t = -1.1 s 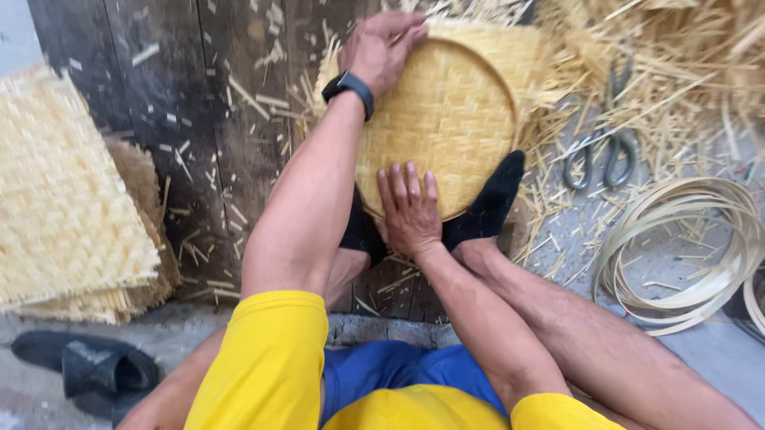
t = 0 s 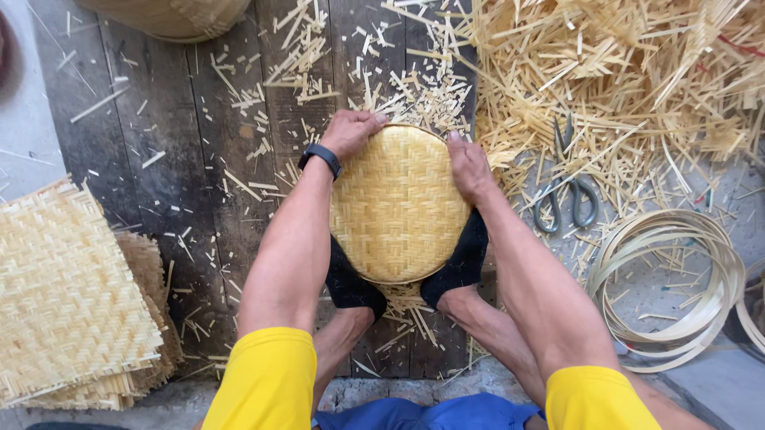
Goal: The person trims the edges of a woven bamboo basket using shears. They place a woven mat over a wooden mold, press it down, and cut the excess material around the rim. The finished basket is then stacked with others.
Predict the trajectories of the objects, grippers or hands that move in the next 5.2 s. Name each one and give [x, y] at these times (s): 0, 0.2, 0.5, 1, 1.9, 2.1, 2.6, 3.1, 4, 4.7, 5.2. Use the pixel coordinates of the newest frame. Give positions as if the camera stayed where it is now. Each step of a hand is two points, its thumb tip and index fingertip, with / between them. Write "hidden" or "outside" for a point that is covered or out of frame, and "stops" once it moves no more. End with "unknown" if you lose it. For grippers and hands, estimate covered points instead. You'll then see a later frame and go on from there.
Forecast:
woven bamboo basket with hoop rim: [399, 203] [397, 209] [405, 207] [405, 219] [394, 212] [398, 196] [413, 220] [421, 232] [408, 203] [412, 204] [414, 210]
round wooden mold: hidden hidden hidden hidden hidden hidden [415, 220] [421, 232] [408, 203] [412, 204] [415, 209]
metal shears: [564, 179] [564, 179] [564, 179] [564, 179] [564, 179] [564, 179] [564, 179] [564, 179] [546, 236] [492, 190] [480, 179]
left hand: [385, 117]/[382, 125] [379, 118]/[365, 107] [324, 153]/[328, 166] [329, 157]/[340, 168] [296, 191]/[316, 188] [277, 188]/[300, 181] [357, 205]/[324, 194] [392, 247]/[375, 209] [446, 229]/[443, 181] [446, 230]/[447, 181] [435, 250]/[452, 201]
right hand: [456, 129]/[457, 160] [414, 114]/[413, 116] [337, 136]/[368, 134] [388, 148]/[401, 130] [482, 198]/[459, 201] [523, 193]/[490, 183] [486, 207]/[500, 185] [432, 231]/[430, 192] [532, 265]/[537, 257] [498, 204]/[524, 198] [497, 195]/[524, 181]

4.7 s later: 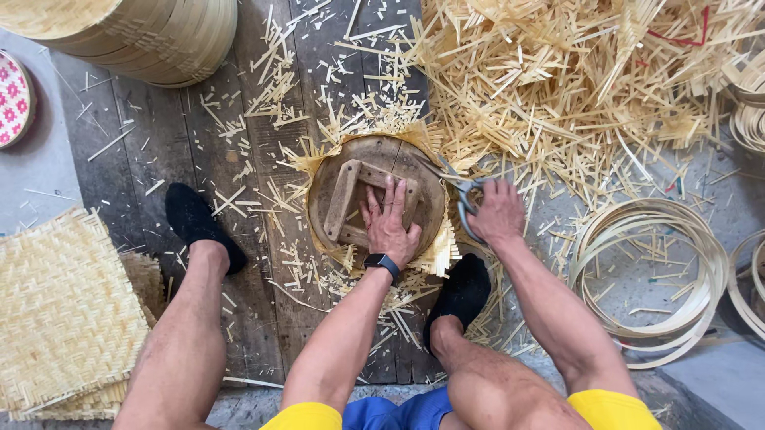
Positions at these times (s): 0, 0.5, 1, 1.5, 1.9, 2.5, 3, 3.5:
woven bamboo basket with hoop rim: [378, 203] [381, 208] [383, 212] [379, 212] [379, 214] [373, 219] stops
round wooden mold: [378, 203] [381, 207] [384, 212] [380, 212] [379, 214] stops
metal shears: [459, 189] [446, 180] [448, 178] [444, 179] [439, 175] [455, 181] stops
left hand: [414, 225]/[404, 178] [405, 244]/[411, 195] [390, 255]/[413, 217] [419, 236]/[385, 194] [410, 254]/[391, 202] [380, 265]/[390, 214] [414, 234]/[381, 192] [406, 253]/[398, 203]
right hand: [463, 199]/[486, 191] [460, 190]/[483, 176] [463, 192]/[483, 172] [454, 192]/[474, 175] [456, 190]/[477, 170] [474, 189]/[484, 184] [469, 188]/[476, 181] [473, 192]/[480, 186]

